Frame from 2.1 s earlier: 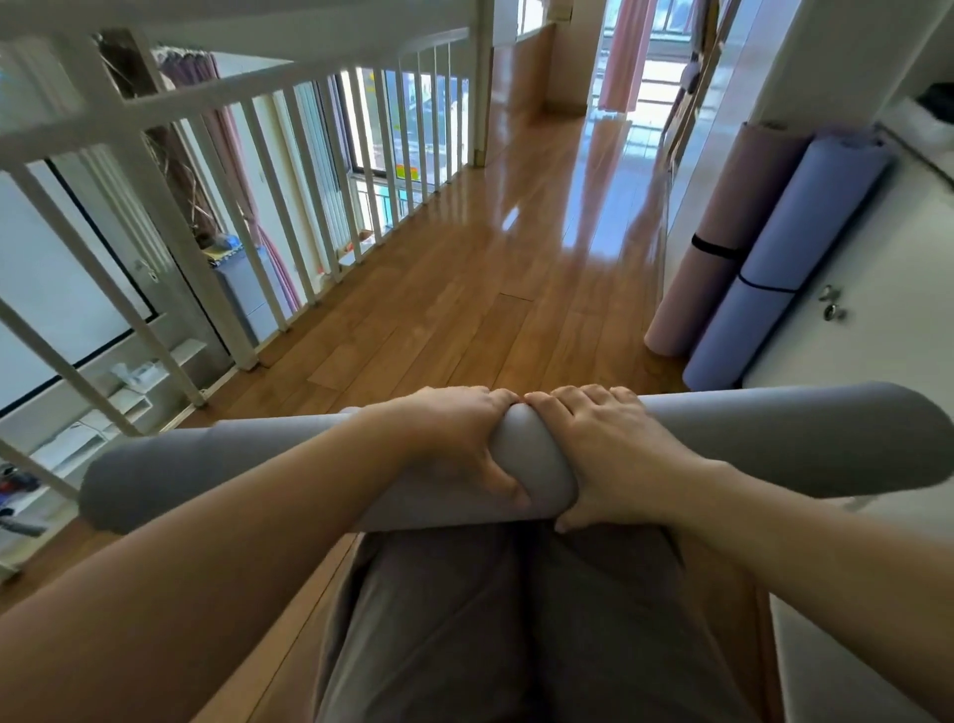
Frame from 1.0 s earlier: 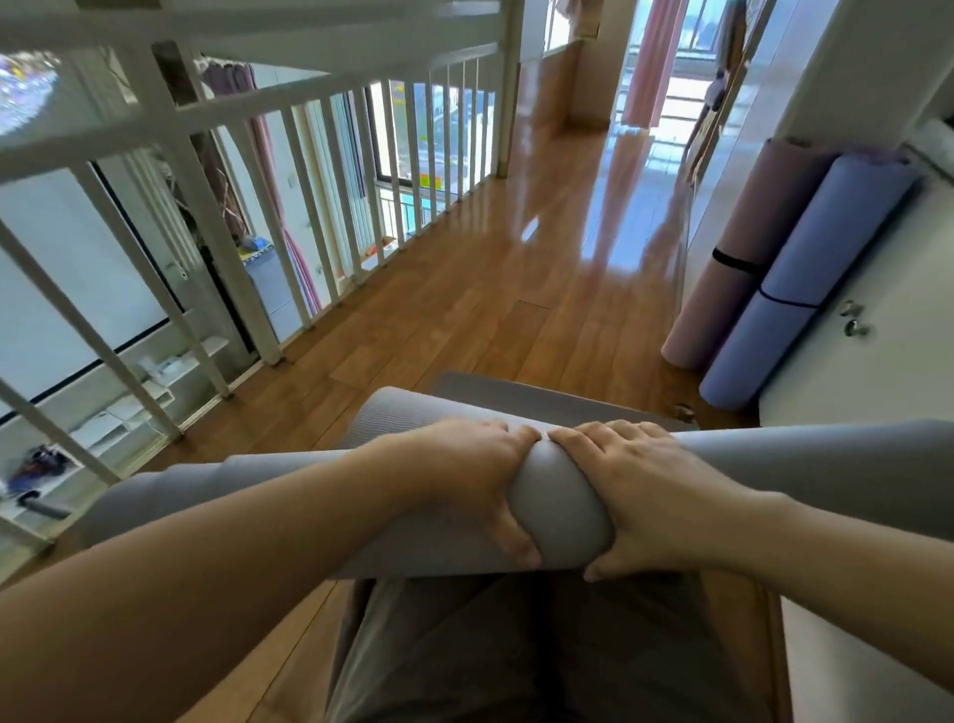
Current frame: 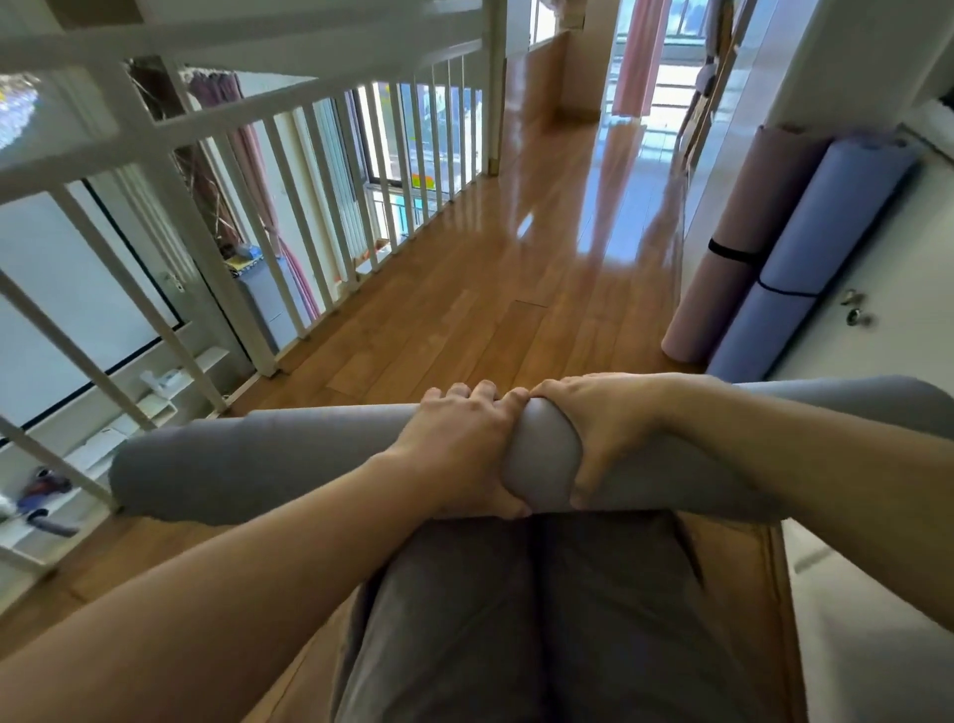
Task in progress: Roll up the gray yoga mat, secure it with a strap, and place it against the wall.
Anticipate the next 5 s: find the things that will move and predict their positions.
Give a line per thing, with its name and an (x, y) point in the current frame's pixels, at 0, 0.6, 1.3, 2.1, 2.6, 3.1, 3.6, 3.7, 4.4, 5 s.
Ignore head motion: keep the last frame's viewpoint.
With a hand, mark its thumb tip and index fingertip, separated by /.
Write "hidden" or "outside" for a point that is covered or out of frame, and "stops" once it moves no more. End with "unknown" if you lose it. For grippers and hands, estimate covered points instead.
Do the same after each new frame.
gray yoga mat: (540, 455) (546, 506) (531, 451) (515, 525) (531, 516) (527, 468) (529, 471) (535, 503) (533, 471) (534, 512)
left hand: (540, 503)/(531, 380) (542, 555)/(546, 430) (535, 487)/(523, 400) (512, 577)/(516, 438) (523, 557)/(531, 423) (511, 432)/(504, 380) (520, 525)/(524, 385) (521, 561)/(528, 414) (516, 479)/(516, 402) (522, 572)/(520, 423)
right hand: (567, 503)/(519, 412) (570, 580)/(528, 429) (550, 512)/(520, 394) (534, 594)/(493, 457) (564, 560)/(502, 425) (532, 518)/(528, 392) (551, 531)/(508, 398) (561, 571)/(510, 429) (548, 545)/(528, 408) (550, 576)/(506, 426)

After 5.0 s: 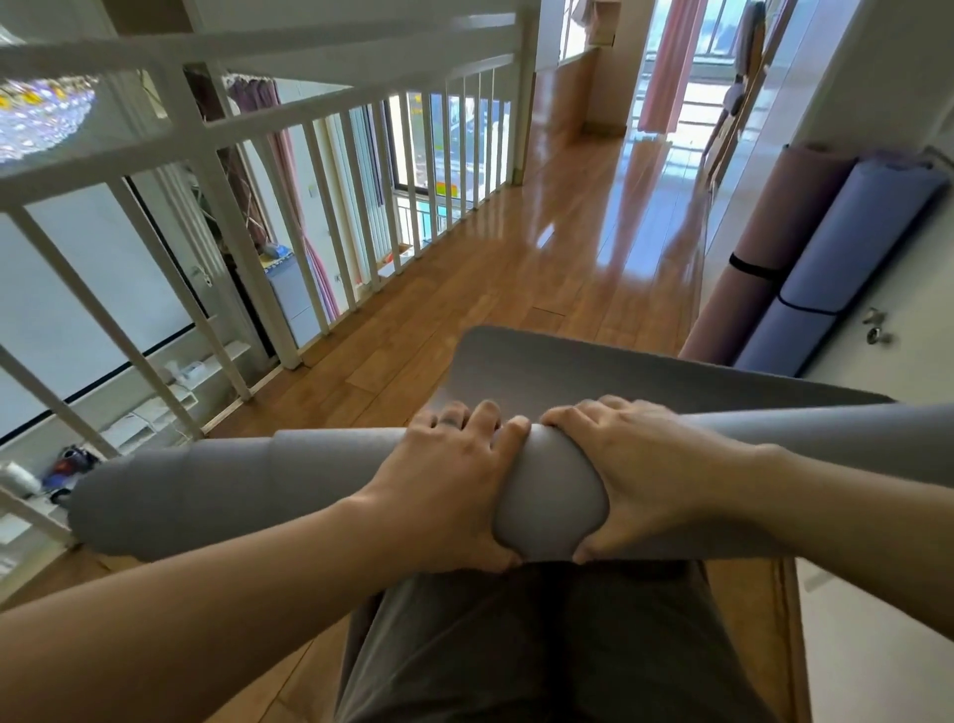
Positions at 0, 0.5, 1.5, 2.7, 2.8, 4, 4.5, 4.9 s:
gray yoga mat: (549, 492) (546, 462) (548, 493) (549, 409) (549, 421) (545, 300) (556, 213) (546, 238)
left hand: (535, 547)/(539, 408) (530, 498)/(534, 381) (539, 552)/(537, 412) (547, 451)/(536, 354) (539, 455)/(532, 361) (495, 356)/(481, 282) (500, 192)/(498, 229) (498, 211)/(504, 262)
right hand: (562, 550)/(526, 412) (551, 525)/(536, 398) (552, 563)/(523, 421) (556, 464)/(536, 354) (558, 471)/(529, 361) (586, 265)/(608, 284) (622, 184)/(574, 237) (599, 197)/(572, 241)

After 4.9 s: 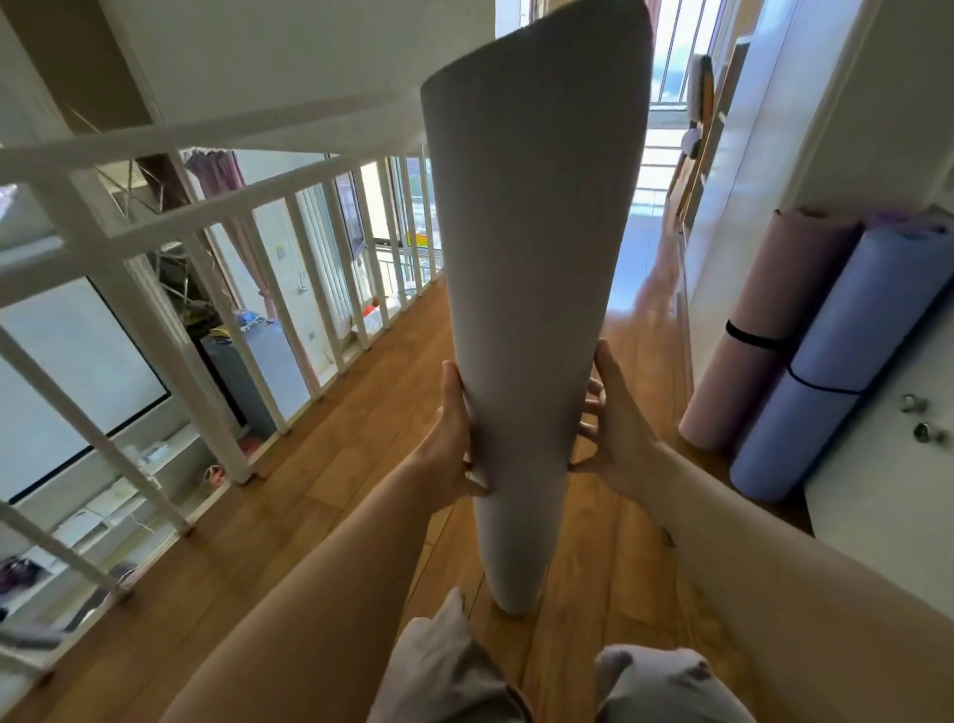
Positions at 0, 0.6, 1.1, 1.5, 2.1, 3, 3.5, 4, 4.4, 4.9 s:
gray yoga mat: (525, 380) (528, 406) (519, 430) (512, 448) (532, 482) (530, 526) (535, 514) (548, 529) (535, 523) (537, 537)
left hand: (457, 358)/(473, 399) (456, 285)/(462, 301) (404, 203)/(448, 335) (394, 198)/(441, 336) (481, 216)/(482, 334) (518, 452)/(507, 454) (525, 440)/(510, 429) (549, 473)/(529, 430) (534, 473)/(507, 427) (534, 468)/(523, 453)
right hand: (592, 342)/(557, 371) (615, 279)/(573, 309) (631, 233)/(573, 306) (667, 165)/(562, 279) (582, 155)/(557, 238) (545, 389)/(521, 426) (554, 368)/(527, 404) (572, 359)/(568, 398) (573, 338)/(561, 368) (520, 365)/(514, 407)

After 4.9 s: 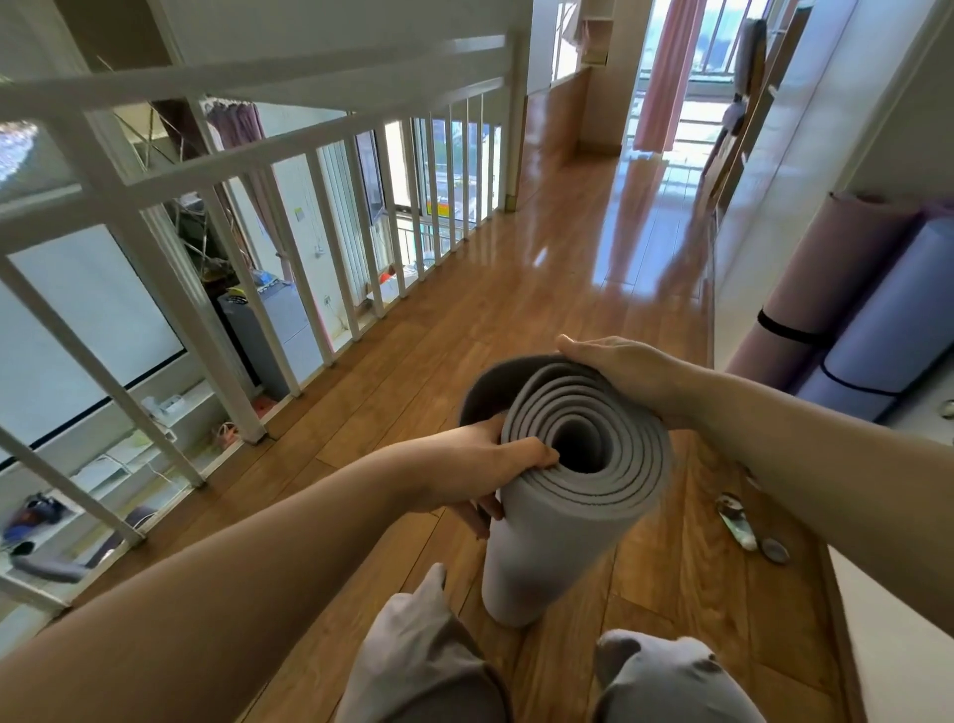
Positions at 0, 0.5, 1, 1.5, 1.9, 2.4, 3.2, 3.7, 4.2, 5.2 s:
gray yoga mat: (555, 522) (574, 541) (569, 569) (570, 497) (516, 501) (605, 477) (597, 524) (607, 516) (665, 558) outside
black elastic strap loop: hidden hidden hidden hidden hidden outside outside outside (766, 592) outside
left hand: (557, 451)/(544, 434) (566, 421)/(542, 417) (591, 452)/(562, 416) (561, 432)/(534, 370) (532, 473)/(507, 423) (615, 495)/(600, 460) (632, 655)/(642, 630) (652, 648)/(648, 624) (667, 555)/(654, 510) (567, 652)/(585, 559)
right hand: (549, 342)/(538, 385) (566, 446)/(538, 409) (548, 459)/(542, 428) (555, 424)/(585, 381) (540, 470)/(563, 427) (620, 496)/(643, 475) outside (681, 709)/(677, 692) (726, 515)/(704, 510) (542, 629)/(575, 593)

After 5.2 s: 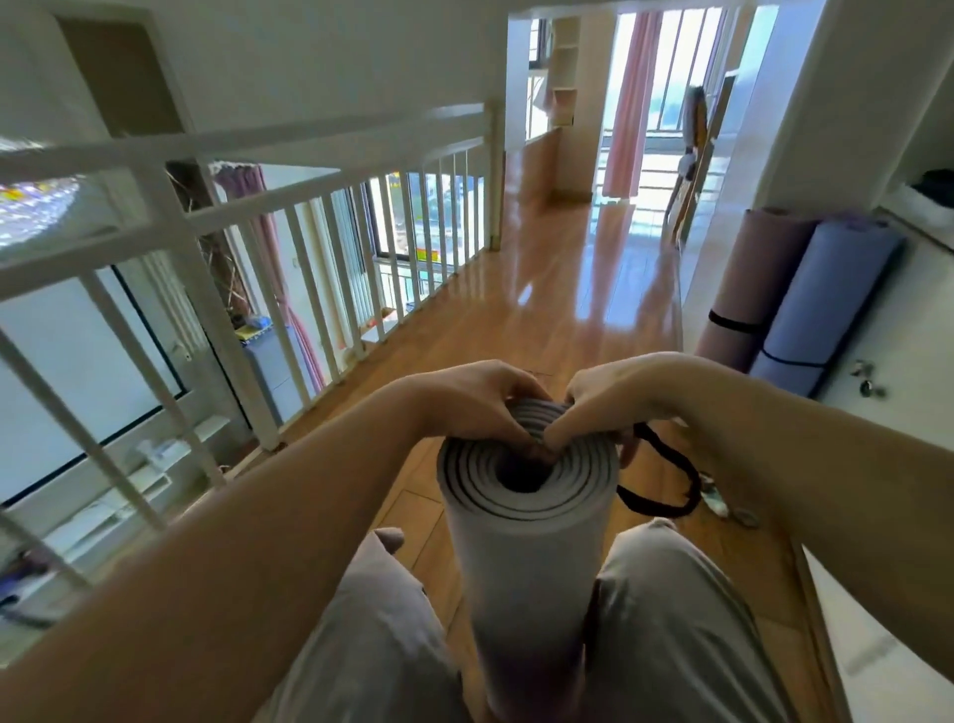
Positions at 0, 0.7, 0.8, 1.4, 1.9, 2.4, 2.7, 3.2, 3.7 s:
gray yoga mat: (528, 581) (554, 586) stops
black elastic strap loop: (659, 474) (690, 460) (679, 442) (542, 331) (545, 308) (540, 367) (552, 350) (564, 335) (565, 329)
left hand: (549, 449)/(560, 410) (575, 465)/(591, 418) (574, 451)/(581, 392) (456, 287)/(462, 307) (446, 276)/(464, 295) (502, 320)/(529, 343) (496, 312)/(506, 330) (509, 284)/(521, 301) (513, 287)/(528, 297)
right hand: (534, 447)/(556, 442) (562, 433)/(587, 441) (563, 405)/(573, 405) (554, 315)/(554, 335) (564, 252)/(573, 307) (530, 306)/(519, 350) (532, 299)/(521, 309) (547, 280)/(534, 298) (553, 264)/(552, 286)

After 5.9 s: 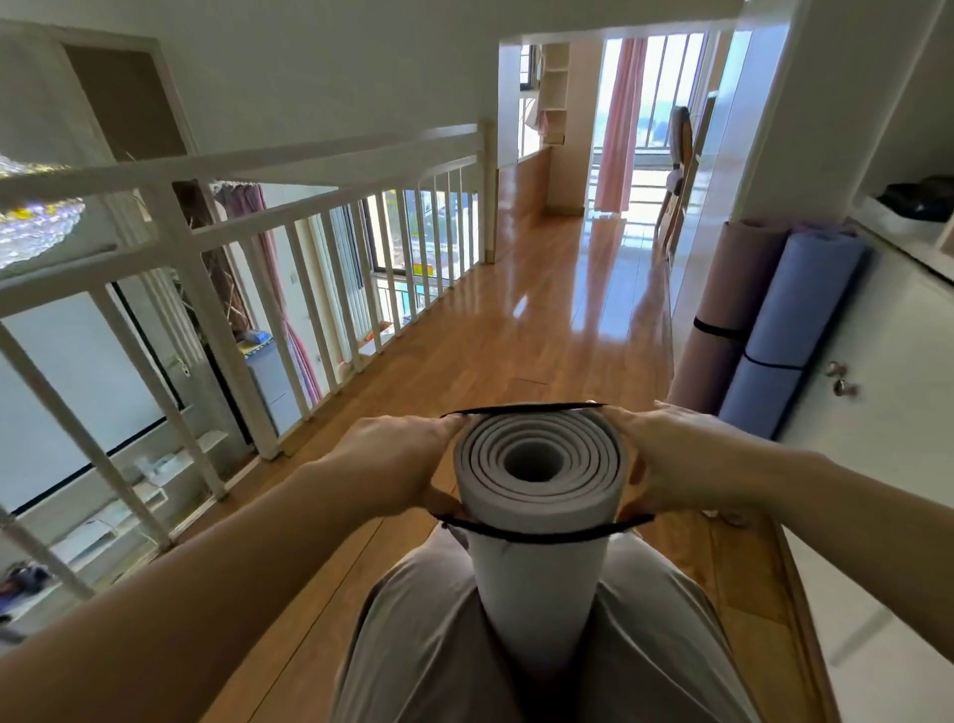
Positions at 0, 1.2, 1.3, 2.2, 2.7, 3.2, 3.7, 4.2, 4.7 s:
gray yoga mat: (538, 581) (522, 464) (520, 434) (493, 386) (489, 397) (495, 393) (510, 387) (588, 381) (705, 338)
black elastic strap loop: (537, 532) (544, 446) (538, 418) (498, 374) (491, 412) (494, 425) (508, 446) (576, 432) (688, 377)
left hand: (459, 500)/(476, 406) (501, 434)/(505, 395) (499, 412)/(505, 375) (486, 371)/(469, 349) (487, 401)/(459, 386) (492, 406)/(467, 389) (470, 383)/(476, 368) (599, 304)/(590, 306) (716, 284)/(703, 280)

